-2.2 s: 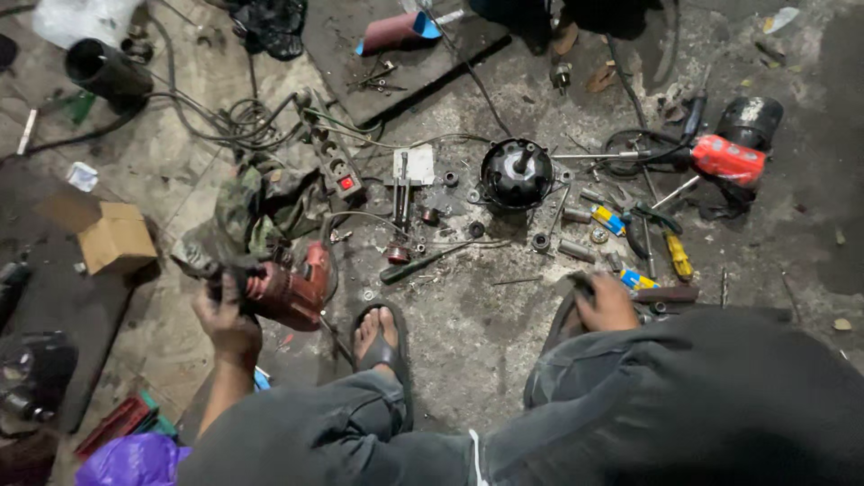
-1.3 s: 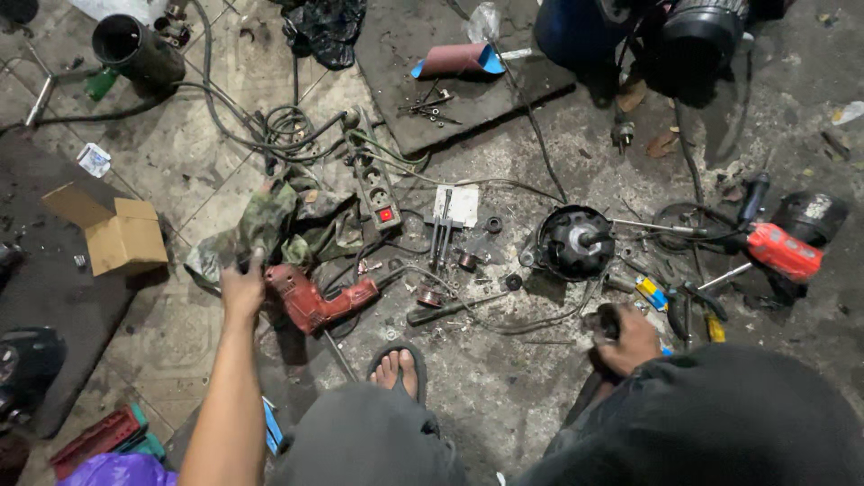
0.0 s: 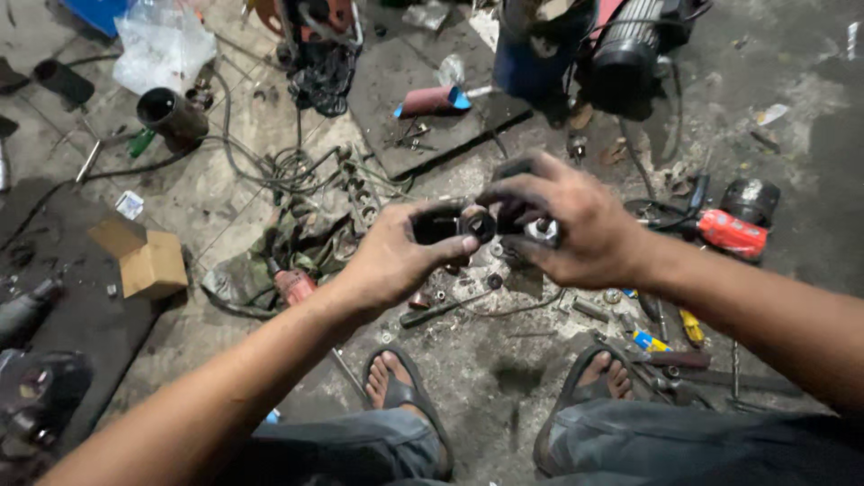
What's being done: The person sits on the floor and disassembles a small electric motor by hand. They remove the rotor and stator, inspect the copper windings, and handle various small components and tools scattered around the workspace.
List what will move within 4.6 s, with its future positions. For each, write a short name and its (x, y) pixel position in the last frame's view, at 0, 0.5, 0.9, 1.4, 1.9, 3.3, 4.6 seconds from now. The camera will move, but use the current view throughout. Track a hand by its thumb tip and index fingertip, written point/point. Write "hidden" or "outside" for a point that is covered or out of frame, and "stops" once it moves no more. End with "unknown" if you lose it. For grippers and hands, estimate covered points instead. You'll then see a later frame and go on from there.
shiny copper slip ring: (477, 223) (501, 241) (519, 215) (520, 212) (505, 194) (514, 194) (480, 164)
left hand: (474, 246)/(481, 221) (481, 237)/(500, 232) (510, 237)/(509, 204) (505, 208)/(515, 194) (496, 187)/(503, 182) (510, 194)/(516, 197) (412, 178)/(435, 161)
right hand: (511, 247)/(491, 197) (513, 264)/(503, 217) (536, 228)/(523, 201) (538, 202)/(524, 210) (535, 213)/(528, 196) (527, 220)/(525, 175) (498, 139)/(492, 173)

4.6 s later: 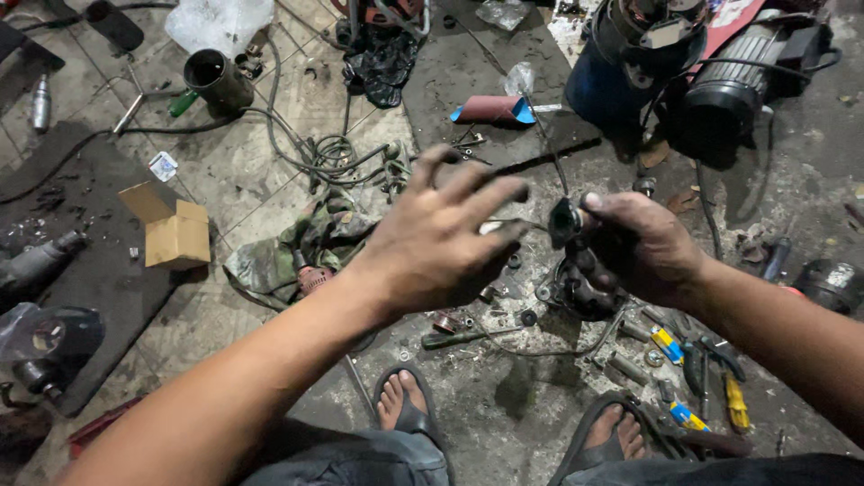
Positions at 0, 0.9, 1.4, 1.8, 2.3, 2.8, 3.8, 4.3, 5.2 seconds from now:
shiny copper slip ring: (566, 223) (576, 266) (564, 265) (552, 254) (545, 240) (526, 211) (541, 232) (529, 216) (517, 232)
left hand: (495, 235)/(527, 224) (561, 319)/(576, 227) (542, 311)/(563, 228) (533, 297)/(547, 218) (535, 279)/(545, 214) (511, 217)/(521, 210) (532, 256)/(531, 198) (520, 241)/(526, 180) (503, 220)/(518, 221)
right hand: (595, 201)/(577, 235) (601, 238)/(566, 243) (587, 232)/(554, 249) (577, 236)/(541, 262) (575, 238)/(546, 241) (575, 228)/(563, 237) (568, 301)/(558, 304) (587, 279)/(577, 293) (559, 328)/(553, 312)

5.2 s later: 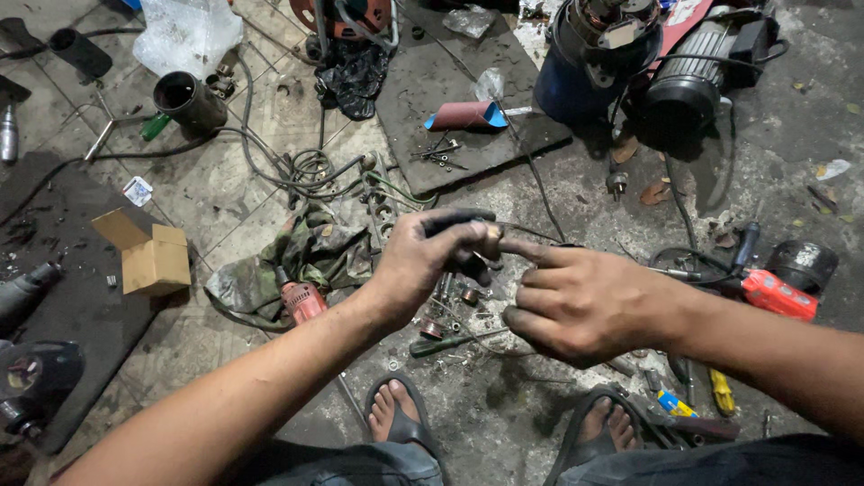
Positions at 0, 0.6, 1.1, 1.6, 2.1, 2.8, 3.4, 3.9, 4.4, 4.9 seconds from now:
shiny copper slip ring: (489, 239) (501, 262) (503, 267) (508, 261) (499, 251) (491, 256) (502, 217) (514, 234) (509, 218) (534, 216)
left hand: (473, 228)/(490, 227) (486, 235)/(503, 267) (488, 238)/(511, 265) (491, 249)/(512, 250) (501, 263)/(505, 234) (501, 273)/(505, 245) (453, 226)/(478, 179) (480, 290)/(488, 177) (480, 277)/(466, 157) (481, 245)/(473, 172)
right hand: (536, 331)/(529, 315) (524, 291)/(518, 233) (518, 298)/(509, 240) (522, 288)/(523, 241) (526, 282)/(512, 229) (517, 292)/(500, 241) (520, 245)/(520, 198) (540, 219)/(524, 244) (528, 255)/(515, 198) (535, 248)/(540, 202)

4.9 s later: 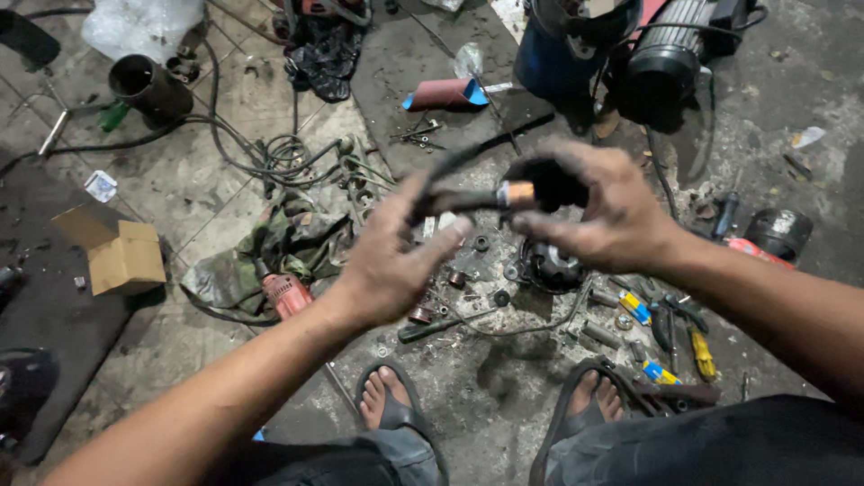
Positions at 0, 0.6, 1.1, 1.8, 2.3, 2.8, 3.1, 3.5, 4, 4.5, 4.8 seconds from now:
shiny copper slip ring: (516, 196) (593, 242) (577, 249) (568, 248) (568, 252) (567, 255) (585, 242) (557, 216) (549, 213) (545, 208) (543, 208)
left hand: (463, 227)/(452, 152) (517, 235)/(526, 216) (536, 240)/(543, 223) (535, 242)/(542, 226) (534, 240)/(543, 229) (526, 243)/(533, 233) (519, 244)/(525, 235) (526, 234)/(528, 223) (512, 214)/(519, 219) (515, 215)/(520, 226) (515, 214)/(515, 231)
right hand: (519, 228)/(522, 181) (593, 260)/(603, 226) (592, 264)/(579, 230) (584, 271)/(556, 233) (574, 263)/(577, 240) (563, 260)/(580, 238) (580, 261)/(579, 214) (579, 241)/(568, 193) (565, 242)/(555, 186) (564, 219)/(557, 182) (562, 222)/(553, 185)

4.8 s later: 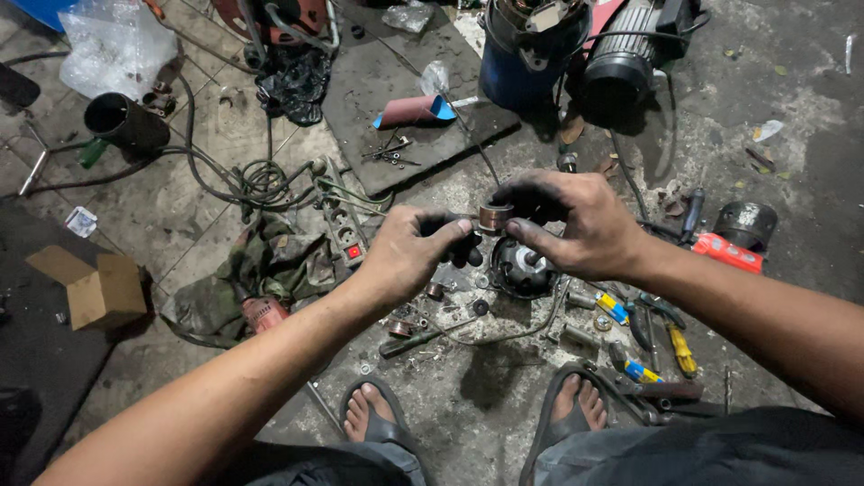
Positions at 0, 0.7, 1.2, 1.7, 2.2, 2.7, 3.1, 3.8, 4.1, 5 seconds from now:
shiny copper slip ring: (494, 217) (498, 225) (496, 223) (494, 225) (497, 230) (508, 202) (507, 202) (563, 82) (567, 134) (502, 137)
dark worn slip ring: (435, 292) (435, 292) (435, 292) (435, 292) (435, 292) hidden hidden (474, 169) (491, 176) (441, 190)
left hand: (469, 225)/(474, 242) (473, 241)/(473, 253) (472, 232)/(474, 244) (465, 231)/(473, 242) (459, 240)/(475, 245) (406, 281)/(410, 275) (427, 295)/(432, 285) (446, 158)/(471, 168) (468, 165)/(490, 179) (416, 161)/(459, 183)
right hand: (513, 230)/(502, 195) (505, 237)/(498, 203) (513, 241)/(502, 199) (507, 249)/(492, 199) (509, 252)/(500, 201) (517, 225)/(513, 176) (520, 229)/(517, 173) (550, 125)/(547, 56) (560, 176)/(567, 108) (509, 171)/(511, 107)

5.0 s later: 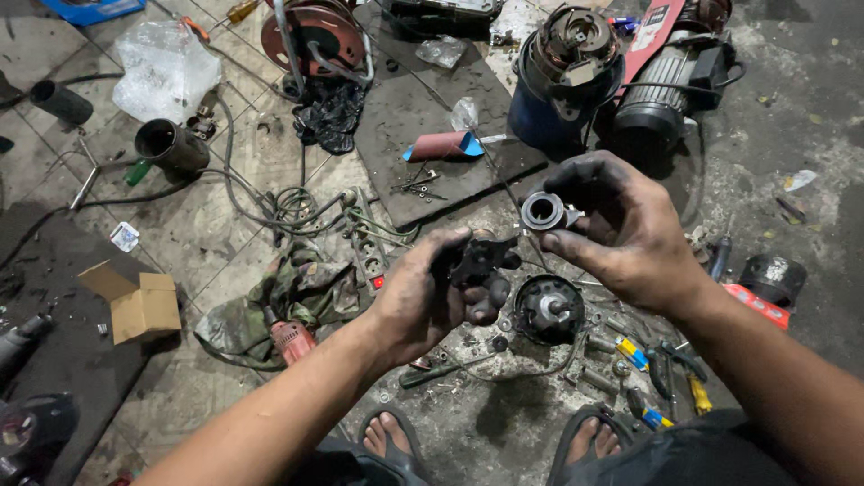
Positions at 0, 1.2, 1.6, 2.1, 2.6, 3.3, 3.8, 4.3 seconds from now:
shiny copper slip ring: (543, 212) (574, 214) (555, 231) (553, 230) (559, 232) (550, 228) (557, 228) (553, 260)
dark worn slip ring: (482, 261) (497, 250) (498, 249) (507, 255) (511, 265) (521, 274) stops
left hand: (457, 226)/(497, 247) (504, 277)/(499, 218) (508, 280)/(499, 218) (516, 288)/(506, 227) (518, 299)/(504, 236) (524, 309)/(520, 248) stops
right hand: (548, 245)/(553, 185) (565, 251)/(581, 181) (563, 259)/(576, 196) (568, 263)/(580, 195) (580, 256)/(588, 200) (592, 219)/(563, 213) (596, 220)/(568, 214) (578, 288)/(591, 235)

